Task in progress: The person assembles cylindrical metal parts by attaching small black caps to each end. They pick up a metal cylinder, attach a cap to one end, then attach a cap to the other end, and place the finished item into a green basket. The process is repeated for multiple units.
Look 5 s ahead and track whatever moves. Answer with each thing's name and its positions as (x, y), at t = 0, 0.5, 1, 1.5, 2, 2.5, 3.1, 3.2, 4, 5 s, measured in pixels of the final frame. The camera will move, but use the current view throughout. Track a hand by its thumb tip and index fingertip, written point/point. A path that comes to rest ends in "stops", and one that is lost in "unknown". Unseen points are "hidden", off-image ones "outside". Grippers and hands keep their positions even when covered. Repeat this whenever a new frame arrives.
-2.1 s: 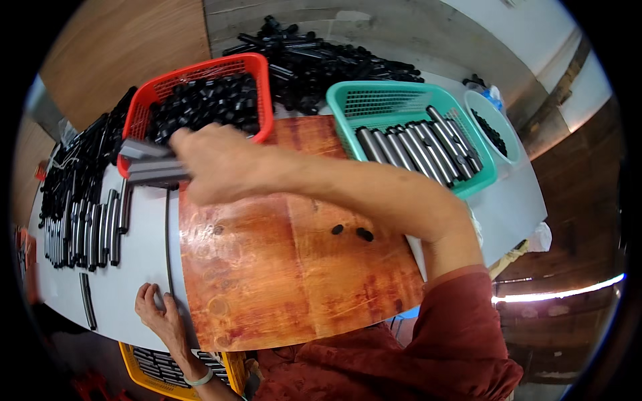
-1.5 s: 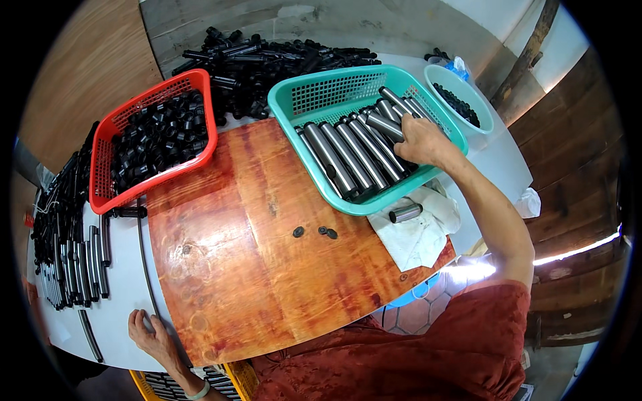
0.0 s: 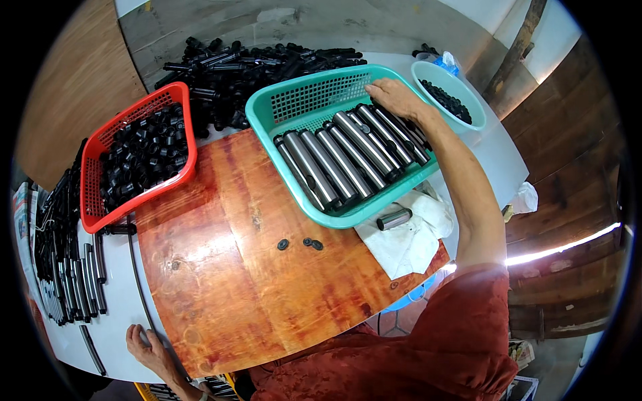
bunch of silver metal tubes: (95, 269) (95, 269) (95, 269) (95, 269) (95, 269) (95, 269) (98, 279) (96, 283) (108, 280) (111, 279)
right hand: (366, 89)/(370, 91) (340, 127)/(340, 115) (416, 94)/(422, 84) (438, 102)/(440, 93) (204, 159)/(174, 166) (113, 250)/(102, 251) (113, 273)/(109, 277) (109, 280)/(103, 285) (113, 271)/(101, 272) (121, 275)/(109, 274)

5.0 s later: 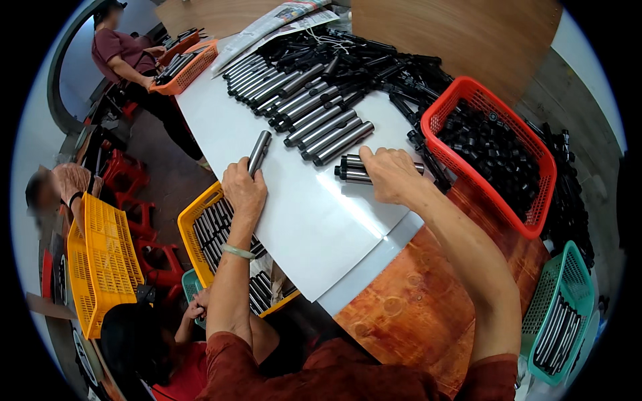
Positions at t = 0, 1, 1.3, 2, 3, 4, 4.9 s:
bunch of silver metal tubes: (376, 169) (581, 334) (558, 334) (556, 336) (560, 329) hidden (567, 338)
silver metal tube with black ends: (254, 160) (243, 148) (240, 144) (242, 147) (244, 152) (522, 329) (552, 329)
left hand: (256, 172)/(247, 160) (237, 154)/(227, 145) (237, 148)/(227, 141) (238, 151)/(227, 143) (236, 158)/(228, 148) (478, 343)/(503, 315) (478, 369)/(500, 347)
right hand: (384, 180)/(376, 164) (580, 331)/(585, 320) (553, 336)/(571, 315) (564, 317)/(568, 314) (568, 318)/(578, 307) (511, 342)/(516, 318) (551, 323)/(559, 320)

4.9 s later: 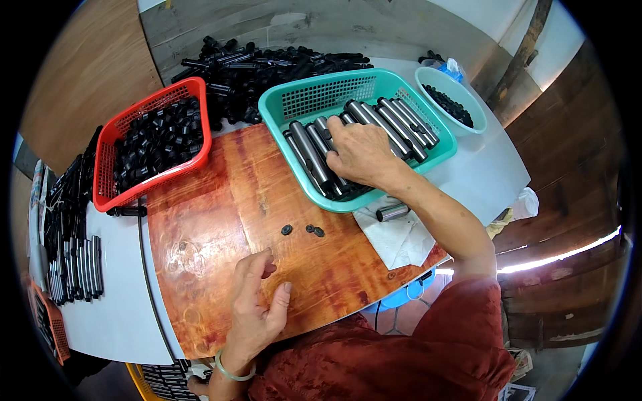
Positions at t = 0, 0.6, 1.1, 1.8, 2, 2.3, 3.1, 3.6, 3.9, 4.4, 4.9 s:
bunch of silver metal tubes: (88, 269) (88, 269) (89, 264) (94, 260) (98, 261) (100, 265) (244, 193) (329, 164) (332, 165) (307, 159) (299, 156)
silver metal tube with black ends: (97, 266) (97, 266) (98, 259) (102, 255) (105, 255) (108, 263) (222, 198) (307, 166) (309, 164) (275, 165) (258, 186)
left hand: (286, 284)/(270, 251) (159, 293)/(146, 280) (105, 270)/(96, 274) (108, 266)/(94, 265) (108, 269)/(98, 269) (109, 276)/(99, 269) (255, 217)/(243, 191) (332, 168)/(332, 159) (332, 167)/(328, 163) (301, 167)/(293, 155) (264, 177)/(268, 177)
right hand: (336, 150)/(344, 137) (316, 242)/(309, 230) (312, 279)/(303, 278) (313, 280)/(303, 277) (312, 280)/(303, 278) (312, 280)/(301, 278) (299, 224)/(291, 184) (335, 160)/(331, 141) (335, 165)/(336, 153) (329, 183)/(323, 164) (321, 190)/(310, 155)

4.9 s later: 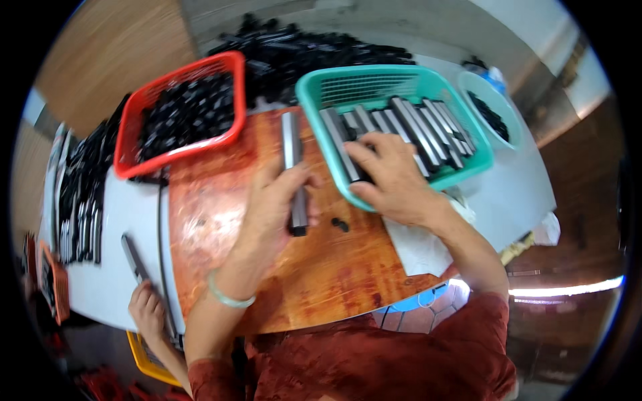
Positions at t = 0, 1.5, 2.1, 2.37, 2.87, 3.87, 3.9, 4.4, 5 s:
silver metal tube with black ends: (294, 172) (458, 107) (460, 122) (459, 124) (459, 124) hidden hidden hidden hidden
silver metal tube with oval side opening: (136, 263) (133, 237) (146, 216) (211, 204) (228, 217) (214, 226) (215, 227) (213, 224) (213, 232)
small black oval cap: (343, 227) (343, 227) (343, 227) (343, 227) (339, 225) (331, 222) (322, 221) (266, 215) (267, 215)
left hand: (302, 165)/(307, 165) (121, 253)/(132, 226) (148, 212)/(149, 209) (198, 194)/(215, 184) (228, 207)/(247, 191) (246, 217)/(252, 191) (248, 218)/(252, 191) (264, 228)/(252, 194) (267, 227)/(259, 197)
right hand: (358, 186)/(353, 149) (462, 118)/(462, 109) (471, 127)/(472, 125) (482, 130)/(484, 122) (345, 237)/(340, 225) (333, 229)/(331, 216) (327, 231)/(325, 217) (269, 224)/(272, 203) (274, 216)/(272, 210)

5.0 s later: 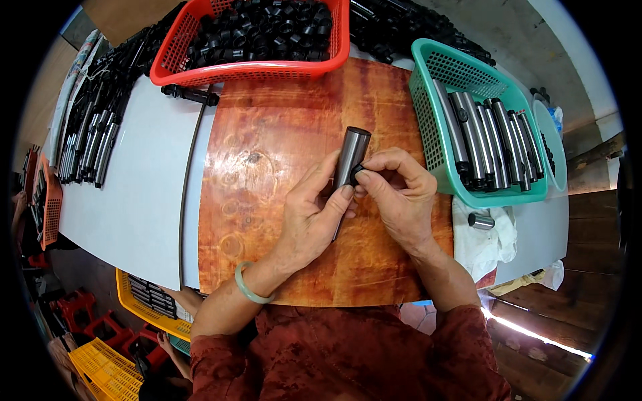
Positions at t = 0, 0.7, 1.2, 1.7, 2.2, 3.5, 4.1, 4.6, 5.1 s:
silver metal tube with oval side opening: (344, 181) (337, 192) (340, 194) (340, 195) (341, 202) (349, 196) (347, 189) (347, 182) (346, 179)
small black oval cap: (357, 171) (348, 174) (345, 176) (343, 178) (342, 181) (350, 178) hidden hidden hidden
left hand: (352, 186)/(343, 147) (347, 179)/(349, 165) (342, 179)/(352, 167) (344, 177)/(356, 165) (329, 165)/(353, 187) (343, 168)/(364, 182) (352, 174)/(356, 160) (352, 182)/(347, 150) (349, 181)/(344, 147)
right hand: (363, 176)/(366, 168) (356, 180)/(355, 176) (356, 170)/(358, 157) (350, 169)/(353, 153) (358, 162)/(348, 151) (365, 159)/(356, 147) (353, 178)/(350, 149) (352, 196)/(344, 151) (350, 191)/(347, 141)

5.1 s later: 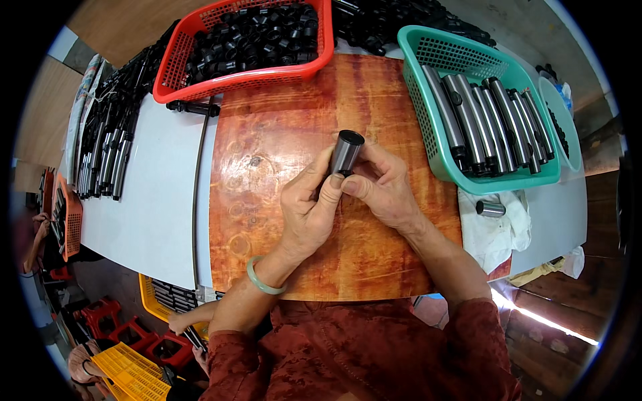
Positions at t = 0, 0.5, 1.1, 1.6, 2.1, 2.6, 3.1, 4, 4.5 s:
silver metal tube with oval side opening: (338, 174) (343, 176) (338, 178) (340, 178) (335, 183) (335, 181) (309, 181) (298, 181) (298, 180)
small black oval cap: hidden hidden hidden hidden (342, 166) (343, 158) (352, 168) (366, 183) (366, 183)
left hand: (341, 176)/(336, 143) (339, 181)/(338, 142) (360, 191)/(339, 142) (360, 187)/(342, 138) (332, 172)/(325, 135) (334, 166)/(321, 131) (305, 161)/(308, 140) (292, 161)/(300, 146) (292, 158)/(299, 147)
right hand: (340, 185)/(337, 137) (351, 185)/(339, 144) (338, 182)/(331, 151) (339, 180)/(333, 156) (346, 164)/(343, 147) (346, 170)/(352, 156) (392, 200)/(389, 183) (555, 173)/(558, 174) (550, 180)/(553, 178)

